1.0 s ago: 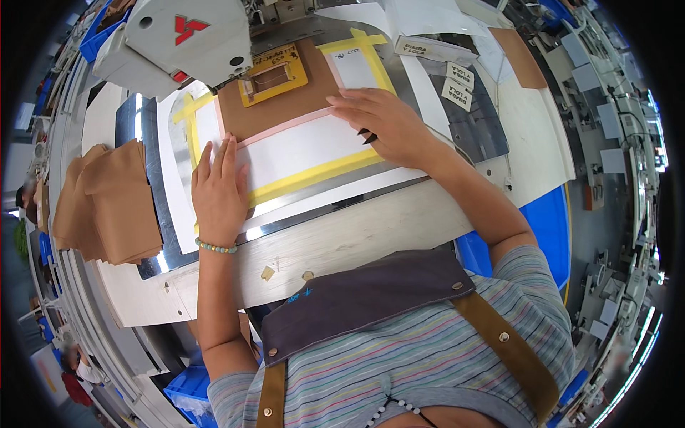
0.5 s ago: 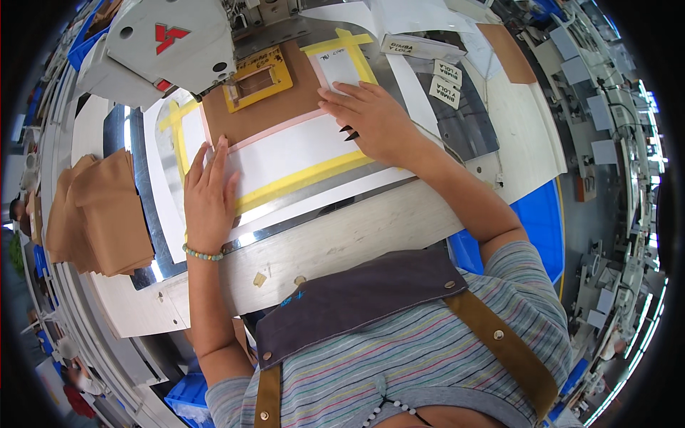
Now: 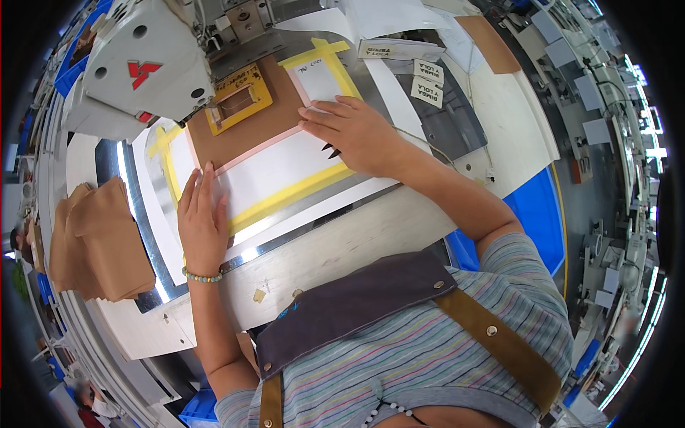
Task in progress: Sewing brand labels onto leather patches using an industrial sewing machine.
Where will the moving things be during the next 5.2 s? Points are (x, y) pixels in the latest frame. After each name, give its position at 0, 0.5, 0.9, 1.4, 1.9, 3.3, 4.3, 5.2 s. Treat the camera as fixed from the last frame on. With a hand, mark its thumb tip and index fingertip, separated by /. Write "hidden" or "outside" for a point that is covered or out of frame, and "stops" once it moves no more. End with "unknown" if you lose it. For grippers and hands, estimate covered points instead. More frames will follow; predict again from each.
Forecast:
brown leather patch: (248, 120) (252, 122) (250, 124) (259, 124) (258, 119) (248, 129) (246, 112) (236, 132)
white brand label: (429, 72) (426, 71) (423, 70) (244, 107) (234, 108) (233, 115) (235, 98) (209, 128)
black thread snips: (332, 150) (396, 73) (440, 70) (356, 71) (271, 87) (264, 112) hidden hidden
left hand: (218, 197)/(208, 165) (213, 198)/(207, 167) (212, 202)/(203, 172) (219, 171)/(218, 140) (238, 141)/(235, 112) (205, 144)/(205, 125) (208, 139)/(207, 114) (221, 141)/(221, 118)
right hand: (338, 139)/(304, 123) (390, 72)/(382, 54) (424, 74)/(431, 71) (239, 95)/(240, 92) (275, 92)/(258, 92) (269, 103)/(240, 110) (273, 86)/(251, 87) (258, 115)/(235, 115)

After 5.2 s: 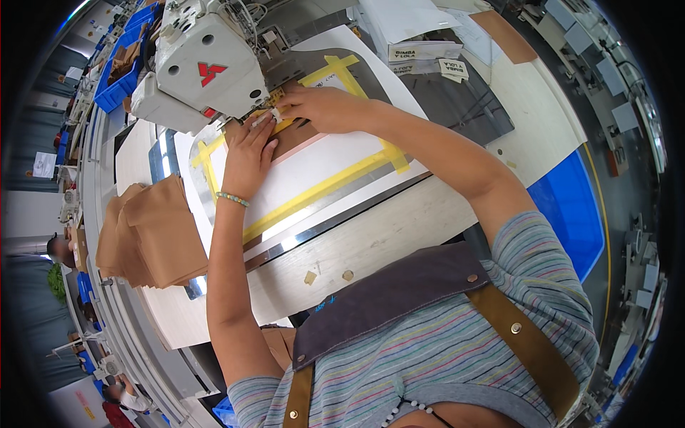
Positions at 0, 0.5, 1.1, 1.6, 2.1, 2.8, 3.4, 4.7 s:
brown leather patch: (287, 133) (288, 128) (284, 116) (277, 120) (299, 122) (281, 133) (258, 166) (197, 292)
white brand label: (272, 114) (267, 116) (272, 110) (276, 105) (276, 105) (277, 124) (253, 165) (190, 295)
black thread snips: hidden (329, 82) (338, 69) (333, 75) (332, 89) (333, 100) (317, 145) (345, 113)
left hand: (274, 141)/(272, 121) (274, 141)/(273, 123) (266, 128)/(266, 116) (237, 144)/(222, 135) (254, 139)/(250, 140) (260, 157)/(259, 154) (219, 191)/(221, 176) (182, 323)/(158, 319)
right hand: (306, 117)/(285, 118) (333, 83)/(313, 77) (336, 70)/(326, 68) (327, 74)/(313, 69) (331, 88)/(322, 92) (328, 106)/(326, 100) (317, 170)/(314, 151) (335, 122)/(327, 108)

